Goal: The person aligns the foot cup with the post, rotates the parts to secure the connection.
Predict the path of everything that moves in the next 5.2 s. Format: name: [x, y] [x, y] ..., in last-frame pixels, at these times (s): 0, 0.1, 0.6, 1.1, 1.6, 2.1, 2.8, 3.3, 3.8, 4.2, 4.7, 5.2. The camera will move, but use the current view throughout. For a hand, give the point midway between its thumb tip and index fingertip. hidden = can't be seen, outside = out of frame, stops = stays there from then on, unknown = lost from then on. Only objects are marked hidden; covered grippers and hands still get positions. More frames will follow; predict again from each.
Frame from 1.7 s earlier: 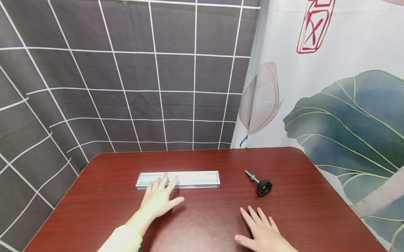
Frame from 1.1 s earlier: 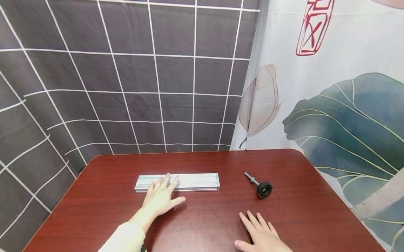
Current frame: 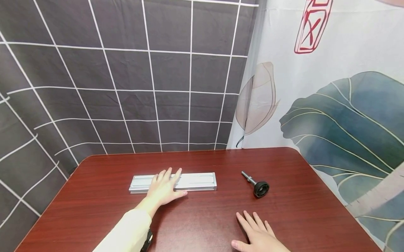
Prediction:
silver aluminum post: [173, 183] [173, 183] [173, 183] [173, 183] [173, 182] [173, 184] [173, 187] [173, 192] [172, 196] [172, 199] stops
left hand: [185, 181] [185, 182] [188, 181] [189, 182] [190, 185] [191, 186] [189, 187] [188, 193] [186, 196] [185, 199] [183, 200] [180, 199]

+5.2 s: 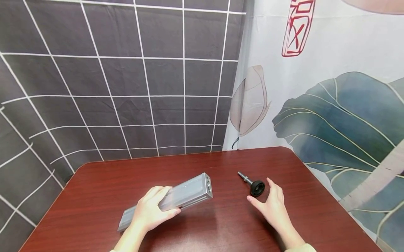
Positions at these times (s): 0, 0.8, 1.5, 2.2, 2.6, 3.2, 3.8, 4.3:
silver aluminum post: [167, 201] [168, 202] [171, 201] [171, 202] [171, 203] [171, 205] stops
black foot cup with threaded bolt: [253, 185] [254, 185] [255, 184] [248, 177] [250, 182] [246, 188] stops
left hand: [177, 201] [178, 201] [181, 202] [182, 203] [182, 203] [182, 206] [183, 208] [183, 209]
right hand: [262, 189] [260, 187] [263, 185] [259, 178] [262, 181] [258, 186] stops

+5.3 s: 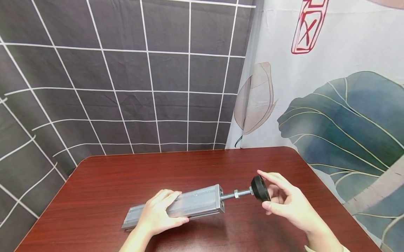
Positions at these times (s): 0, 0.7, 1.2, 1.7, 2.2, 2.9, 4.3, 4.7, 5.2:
black foot cup with threaded bolt: [251, 191] [252, 193] [253, 193] [253, 195] [252, 194] [252, 198] [253, 199] [254, 199] [255, 202]
right hand: [263, 189] [261, 187] [263, 191] [262, 194] [261, 192] [261, 197] [266, 201] [268, 200] [268, 203]

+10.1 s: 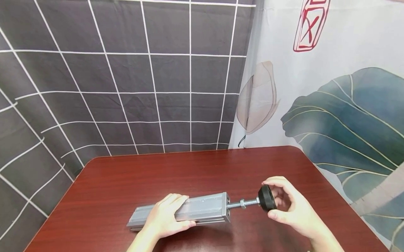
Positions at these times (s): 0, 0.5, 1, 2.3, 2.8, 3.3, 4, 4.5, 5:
right hand: [269, 200] [268, 201] [269, 202] [268, 201] [266, 201] [264, 198] [266, 199] [266, 197] [264, 194]

